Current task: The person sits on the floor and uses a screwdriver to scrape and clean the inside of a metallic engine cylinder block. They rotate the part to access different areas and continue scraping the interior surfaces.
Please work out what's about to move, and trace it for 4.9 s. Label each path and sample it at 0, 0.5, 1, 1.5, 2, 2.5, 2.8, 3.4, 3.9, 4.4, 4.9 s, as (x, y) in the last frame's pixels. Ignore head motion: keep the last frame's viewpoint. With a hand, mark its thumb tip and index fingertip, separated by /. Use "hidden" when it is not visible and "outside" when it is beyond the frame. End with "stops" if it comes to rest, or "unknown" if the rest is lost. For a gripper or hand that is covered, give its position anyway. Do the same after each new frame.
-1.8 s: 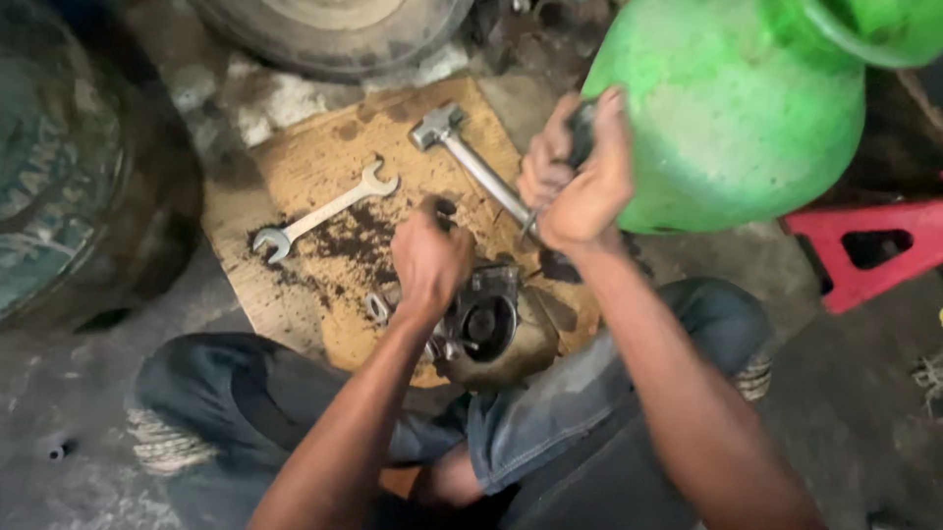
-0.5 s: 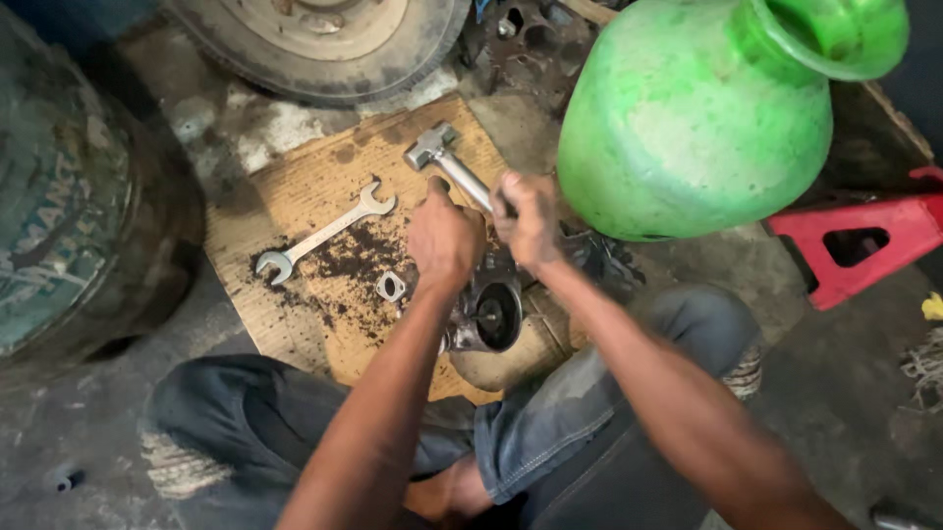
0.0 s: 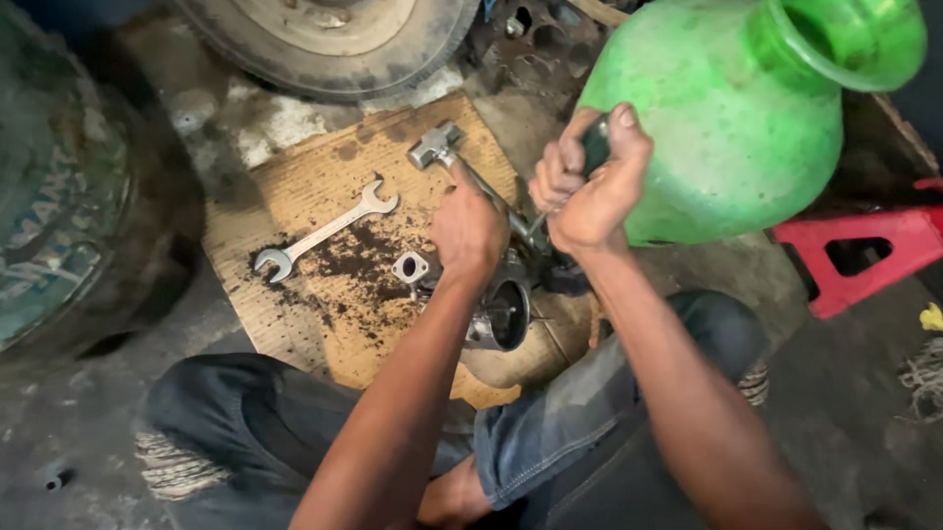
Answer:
metal engine cylinder block: (479, 299) (493, 293) (488, 292) (484, 289) (479, 288) (472, 284) (467, 279) (435, 287) (450, 320) (457, 328) (455, 333)
green-handled screwdriver: (567, 185) (552, 214) (557, 210) (596, 192) (568, 214) (541, 215) (537, 211) (524, 210) (508, 228) (531, 215) (558, 202)
left hand: (496, 203)/(454, 171) (497, 192)/(460, 153) (497, 197)/(463, 158) (475, 193)/(443, 151) (476, 182)/(441, 152) (470, 184)/(430, 149) (471, 181)/(427, 145) (405, 179)/(374, 174) (403, 228)/(395, 227) (454, 333)/(434, 283) (451, 313)/(436, 283)
right hand: (604, 134)/(565, 177) (591, 136)/(565, 160) (602, 143)/(575, 179) (650, 145)/(601, 183) (627, 139)/(577, 178) (589, 149)/(562, 184) (585, 147)/(556, 178) (573, 158)/(536, 201) (537, 162)/(510, 191) (560, 150)/(544, 176) (611, 130)/(572, 168)

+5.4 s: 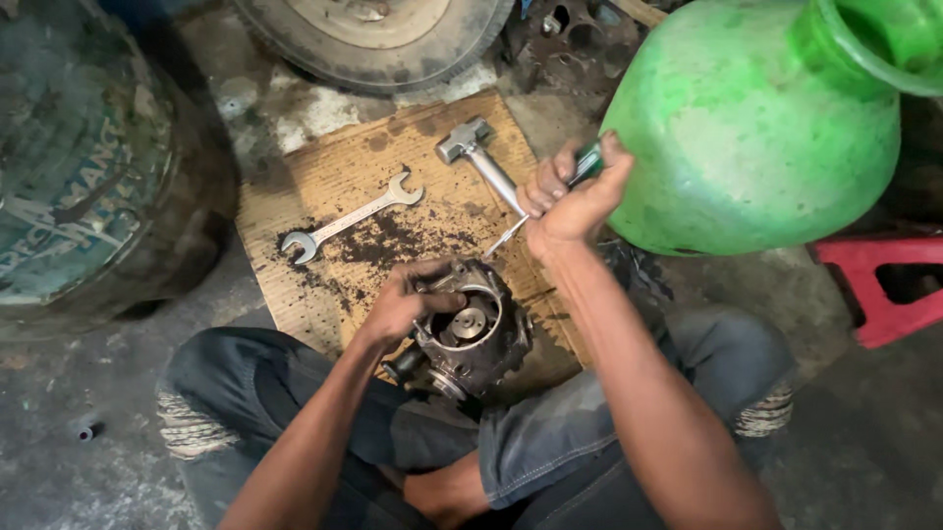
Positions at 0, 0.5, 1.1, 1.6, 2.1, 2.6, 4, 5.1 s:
green-handled screwdriver: (548, 197) (535, 176) (544, 178) (508, 201) (502, 215) (504, 213) (505, 200) (503, 212)
right hand: (611, 139)/(568, 178) (584, 127)/(540, 177) (597, 124)/(549, 176) (537, 145)/(519, 195) (532, 152)/(509, 198) (540, 160)/(513, 207) (521, 174)/(507, 220) (533, 155)/(516, 201)

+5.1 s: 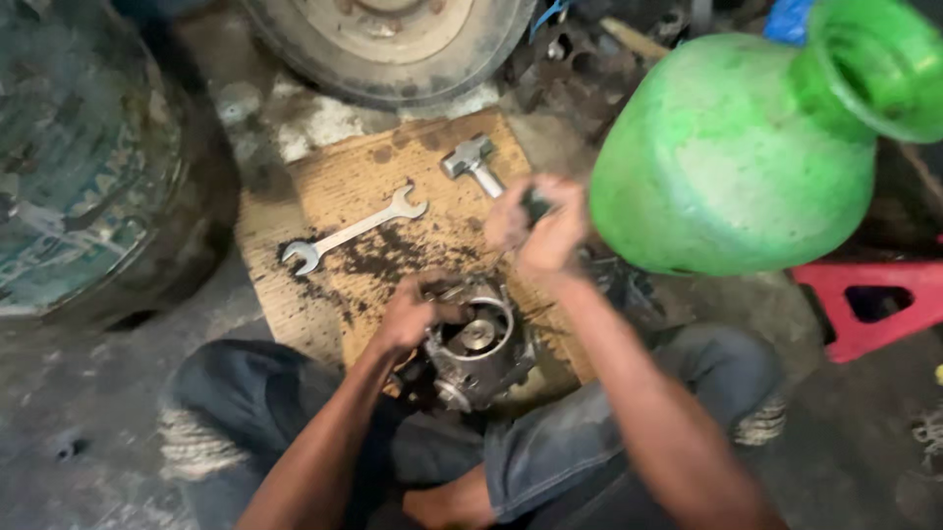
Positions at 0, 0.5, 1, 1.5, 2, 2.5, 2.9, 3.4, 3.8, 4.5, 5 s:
metal engine cylinder block: (476, 342) (479, 342) (479, 346) (482, 345) (481, 348) (477, 346) (480, 345) (477, 344) (468, 333) (457, 337) (456, 330)
green-handled screwdriver: (520, 228) (524, 225) (545, 211) (527, 238) (529, 219) (526, 228) (541, 226) (527, 229) (555, 218) (460, 295) (486, 312)
left hand: (460, 319)/(469, 284) (463, 321)/(469, 287) (468, 319)/(471, 286) (468, 324)/(475, 292) (469, 328)/(472, 291) (469, 326)/(473, 290) (470, 324)/(471, 293) (462, 319)/(470, 285) (455, 305)/(460, 273) (417, 258)/(435, 269) (426, 251)/(426, 254)
right hand: (552, 176)/(532, 218) (568, 173)/(545, 216) (589, 154)/(561, 204) (588, 168)/(552, 204) (591, 149)/(559, 176) (579, 146)/(562, 181) (579, 148)/(570, 175) (569, 158)/(553, 192) (610, 149)/(582, 181) (464, 258)/(461, 300) (498, 297)/(490, 333)

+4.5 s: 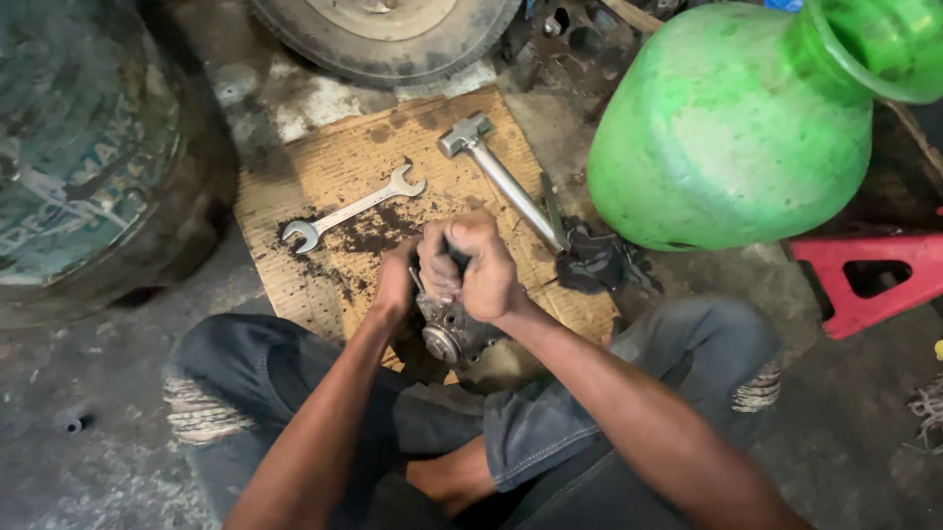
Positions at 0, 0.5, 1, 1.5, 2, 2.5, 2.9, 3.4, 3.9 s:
metal engine cylinder block: (457, 317) (455, 309) (444, 305) (449, 303) (448, 298) (443, 296) (449, 296) (444, 307) (443, 305)
green-handled screwdriver: (457, 265) (482, 277) (457, 292) (486, 296) (491, 294) (475, 310) (495, 299) (525, 236) (465, 259)
left hand: (416, 238)/(435, 250) (425, 230)/(426, 235) (419, 229)/(420, 232) (416, 230)/(416, 234) (413, 229)/(422, 238) (407, 230)/(419, 243) (407, 237)/(396, 246) (397, 232)/(357, 227) (444, 249)/(427, 236)
right hand: (461, 228)/(458, 271) (493, 260)/(486, 299) (460, 290)/(466, 313) (485, 293)/(483, 317) (495, 301)/(493, 318) (502, 303)/(496, 320) (513, 287)/(503, 314) (578, 152)/(548, 176) (524, 156)/(504, 190)

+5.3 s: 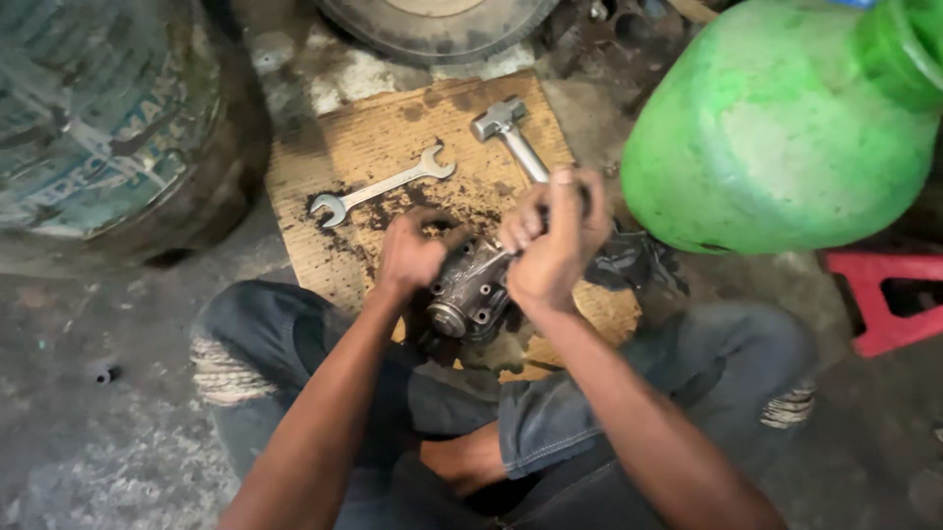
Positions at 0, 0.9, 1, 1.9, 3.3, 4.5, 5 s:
metal engine cylinder block: (467, 289) (468, 287) (468, 286) (468, 282) (466, 287) (457, 283) (467, 267)
green-handled screwdriver: (530, 231) (502, 278) (489, 293) (497, 270) (489, 282) (514, 238) (515, 211)
left hand: (464, 232)/(449, 222) (464, 228)/(447, 214) (462, 228)/(450, 215) (461, 222)/(447, 211) (466, 220)/(447, 207) (434, 217)/(416, 214) (412, 247)/(403, 273)
right hand: (541, 182)/(538, 196) (529, 287)/(493, 272) (526, 304)/(479, 285) (477, 289)/(479, 265) (477, 292)/(479, 268) (505, 254)/(520, 268) (455, 163)/(461, 168)

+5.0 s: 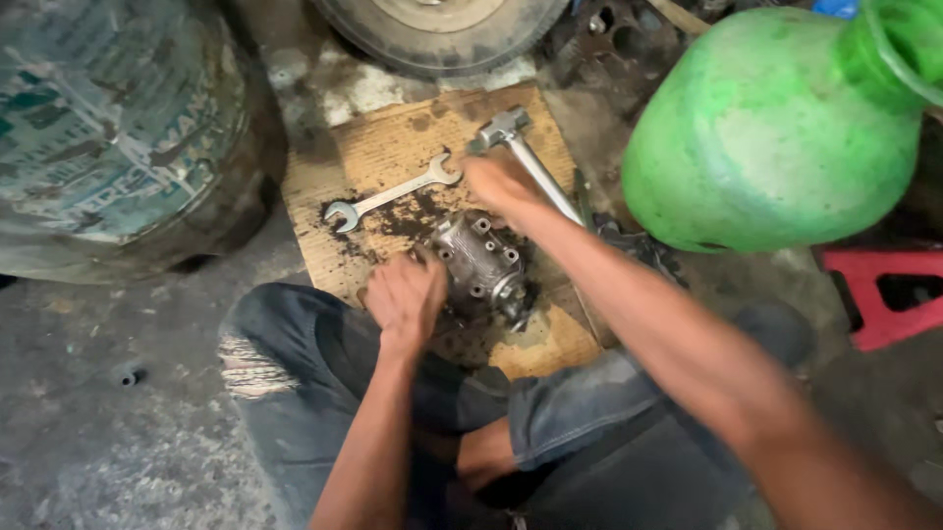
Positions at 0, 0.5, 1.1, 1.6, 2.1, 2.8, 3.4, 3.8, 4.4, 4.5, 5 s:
metal engine cylinder block: (476, 266) (487, 270) (490, 245) (488, 243) (488, 245) (487, 246) (493, 251) stops
green-handled screwdriver: (521, 212) (523, 180) (565, 168) (553, 140) (504, 171) (512, 189) (528, 168) (528, 166) (554, 130) (530, 156) (541, 152)
left hand: (424, 248)/(415, 273) (471, 316)/(493, 211) (479, 275)/(454, 204) (493, 265)/(467, 176) (486, 271)/(468, 186) (490, 275)/(469, 186) (481, 282)/(471, 197) (473, 284)/(478, 200) (478, 292)/(476, 207) stops
right hand: (464, 168)/(469, 173) (532, 197)/(536, 169) (583, 101)/(563, 121) (578, 79)/(557, 117) (517, 118)/(509, 161) (518, 129)/(514, 168) (561, 109)/(534, 141) (557, 100)/(536, 129) (588, 64)/(552, 113) (579, 76)/(553, 115) (589, 72)/(550, 117)

